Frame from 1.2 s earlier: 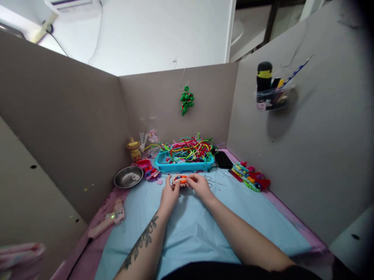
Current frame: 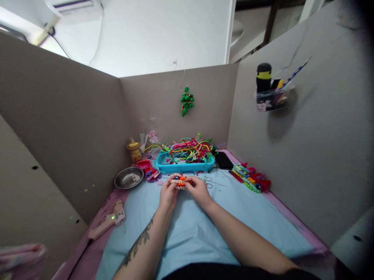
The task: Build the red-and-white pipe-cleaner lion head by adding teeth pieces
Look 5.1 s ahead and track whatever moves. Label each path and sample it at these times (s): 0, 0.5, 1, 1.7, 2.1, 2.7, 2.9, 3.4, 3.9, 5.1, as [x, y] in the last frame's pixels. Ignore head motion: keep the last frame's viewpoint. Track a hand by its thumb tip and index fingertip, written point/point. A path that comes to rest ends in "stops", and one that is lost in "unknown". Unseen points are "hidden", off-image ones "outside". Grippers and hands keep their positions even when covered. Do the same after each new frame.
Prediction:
left hand: [178, 183]/[176, 175] [180, 183]/[177, 175] [178, 181]/[176, 174] [170, 178]/[168, 176] [170, 177]/[173, 173] [181, 183]/[174, 174] [179, 182]/[171, 174] [179, 181]/[172, 174] [181, 182]/[175, 176] [186, 186]/[168, 173]
right hand: [187, 183]/[184, 182] [183, 184]/[182, 185] [185, 185]/[181, 186] [186, 184]/[181, 184] [187, 183]/[183, 184] [185, 185]/[180, 184] [185, 184]/[180, 180] [187, 182]/[184, 184] [186, 180]/[189, 177] [188, 184]/[188, 174]

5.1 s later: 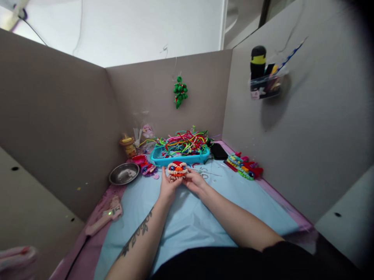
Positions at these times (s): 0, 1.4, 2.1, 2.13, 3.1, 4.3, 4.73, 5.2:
left hand: [181, 178]/[164, 167] [172, 172]/[167, 165] [173, 174]/[170, 168] [173, 173]/[170, 168] [183, 182]/[177, 166] [182, 180]/[178, 168] stops

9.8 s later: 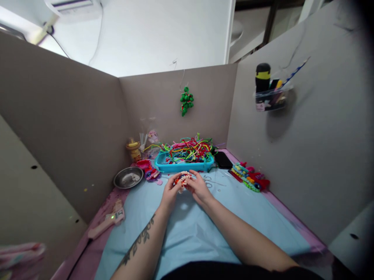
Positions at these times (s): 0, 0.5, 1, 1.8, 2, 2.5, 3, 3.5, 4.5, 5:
left hand: [181, 183]/[180, 175] [179, 181]/[177, 172] [174, 177]/[182, 176] [176, 180]/[172, 170] [174, 179]/[172, 174] [172, 179]/[171, 177] [172, 177]/[170, 169] [170, 178]/[170, 177] [172, 179]/[170, 171] [172, 178]/[171, 173]
right hand: [187, 179]/[191, 172] [188, 179]/[192, 172] [197, 175]/[194, 167] [189, 180]/[189, 172] [188, 182]/[187, 173] [187, 183]/[186, 172] [188, 183]/[189, 171] [186, 186]/[185, 173] stops

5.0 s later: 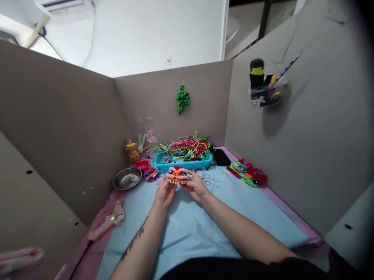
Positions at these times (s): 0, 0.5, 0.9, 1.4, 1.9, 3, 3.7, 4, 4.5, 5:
left hand: [171, 177]/[170, 173] [175, 180]/[170, 170] [180, 182]/[172, 171] [180, 181]/[173, 172] [180, 181]/[174, 173] [177, 181]/[176, 176] [177, 181]/[174, 176] [178, 182]/[175, 176] [179, 183]/[175, 175] [172, 177]/[173, 171]
right hand: [183, 182]/[186, 172] [188, 181]/[187, 171] [185, 182]/[187, 171] [186, 183]/[188, 172] [184, 184]/[187, 172] [184, 182]/[188, 172] [186, 176]/[189, 173] stops

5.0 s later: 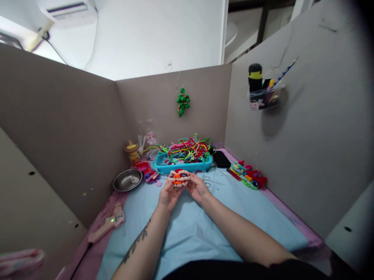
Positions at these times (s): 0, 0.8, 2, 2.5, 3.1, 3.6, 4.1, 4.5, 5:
red-and-white pipe-cleaner lion head: [180, 178] [181, 179] [182, 179] [179, 179] [180, 177] [176, 177] [176, 178] [178, 179] [179, 186]
left hand: [172, 179]/[173, 173] [172, 180]/[172, 174] [176, 182]/[173, 174] [177, 182]/[176, 177] [181, 185]/[180, 180] [173, 181]/[169, 177] [169, 181]/[167, 172] [172, 183]/[171, 174] [166, 186]/[167, 180]
right hand: [189, 177]/[188, 174] [190, 184]/[188, 173] [189, 182]/[188, 175] [182, 184]/[180, 183] [184, 184]/[182, 185] [188, 179]/[186, 175] [187, 179]/[185, 178] [187, 180]/[188, 179] [190, 184]/[189, 181]

